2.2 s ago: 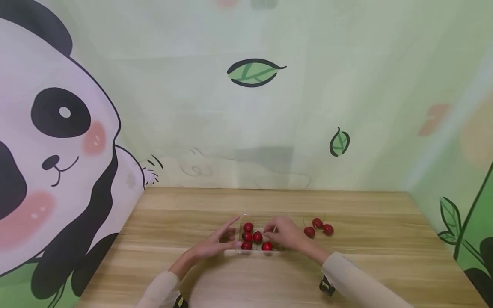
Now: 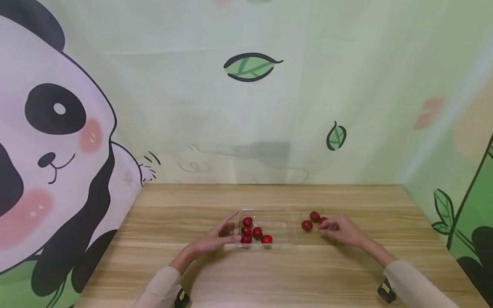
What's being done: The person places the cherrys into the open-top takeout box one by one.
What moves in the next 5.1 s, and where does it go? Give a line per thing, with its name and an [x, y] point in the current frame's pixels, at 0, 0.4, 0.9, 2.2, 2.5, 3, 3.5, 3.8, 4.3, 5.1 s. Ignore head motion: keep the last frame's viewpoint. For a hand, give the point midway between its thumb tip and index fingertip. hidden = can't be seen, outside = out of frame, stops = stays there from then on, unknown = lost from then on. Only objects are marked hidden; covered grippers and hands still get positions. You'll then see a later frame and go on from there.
red cherry: [324, 222] [324, 223] [323, 222] [318, 224] [306, 221] [275, 216] [258, 217] [257, 221] [255, 225] [255, 225]
right hand: [311, 225] [319, 227] [319, 222] [314, 218] [304, 213] [276, 209] [260, 210] [257, 214] [256, 220] [284, 201]

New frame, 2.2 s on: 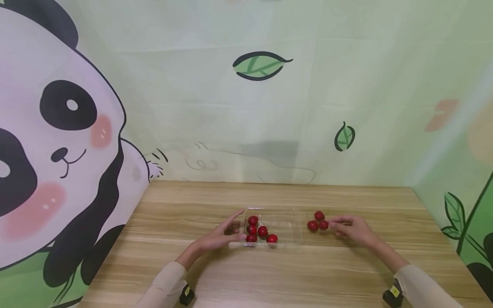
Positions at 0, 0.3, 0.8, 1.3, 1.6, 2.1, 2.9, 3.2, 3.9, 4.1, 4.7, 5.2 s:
red cherry: [324, 225] [312, 221] [281, 215] [264, 217] [262, 220] [260, 225] stops
right hand: [320, 218] [310, 214] [282, 209] [265, 210] [263, 213] [262, 219] [290, 201] [312, 201] [315, 210] [314, 211] [314, 214] [317, 214]

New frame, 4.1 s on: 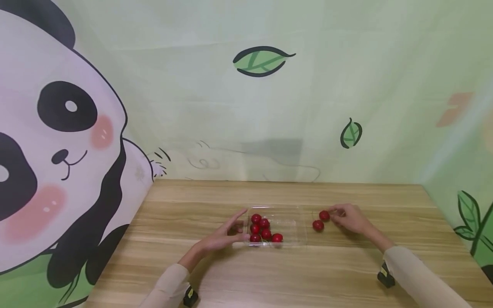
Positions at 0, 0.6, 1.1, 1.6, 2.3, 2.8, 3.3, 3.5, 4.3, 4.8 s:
red cherry: [324, 216] [324, 216] [327, 216] [322, 213] [306, 209] [284, 215] [274, 217] stops
right hand: [319, 210] [319, 213] [323, 213] [320, 212] [304, 208] [285, 212] [275, 213] stops

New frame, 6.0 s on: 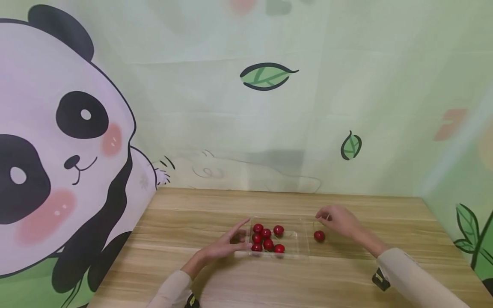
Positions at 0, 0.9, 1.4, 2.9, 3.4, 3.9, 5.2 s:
right hand: [309, 214] [304, 221] [312, 223] [316, 236] [312, 231] [314, 234] [314, 227]

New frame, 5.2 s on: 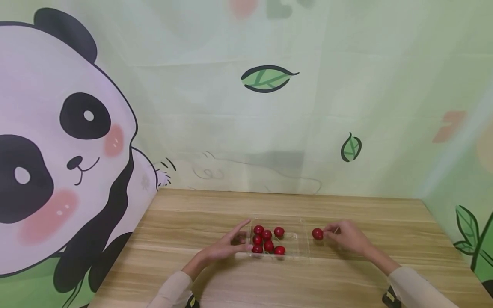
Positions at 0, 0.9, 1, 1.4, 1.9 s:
red cherry: [317, 234] [299, 226] [296, 227] [281, 234] [277, 239]
right hand: [314, 228] [299, 221] [295, 222] [280, 226] [276, 230]

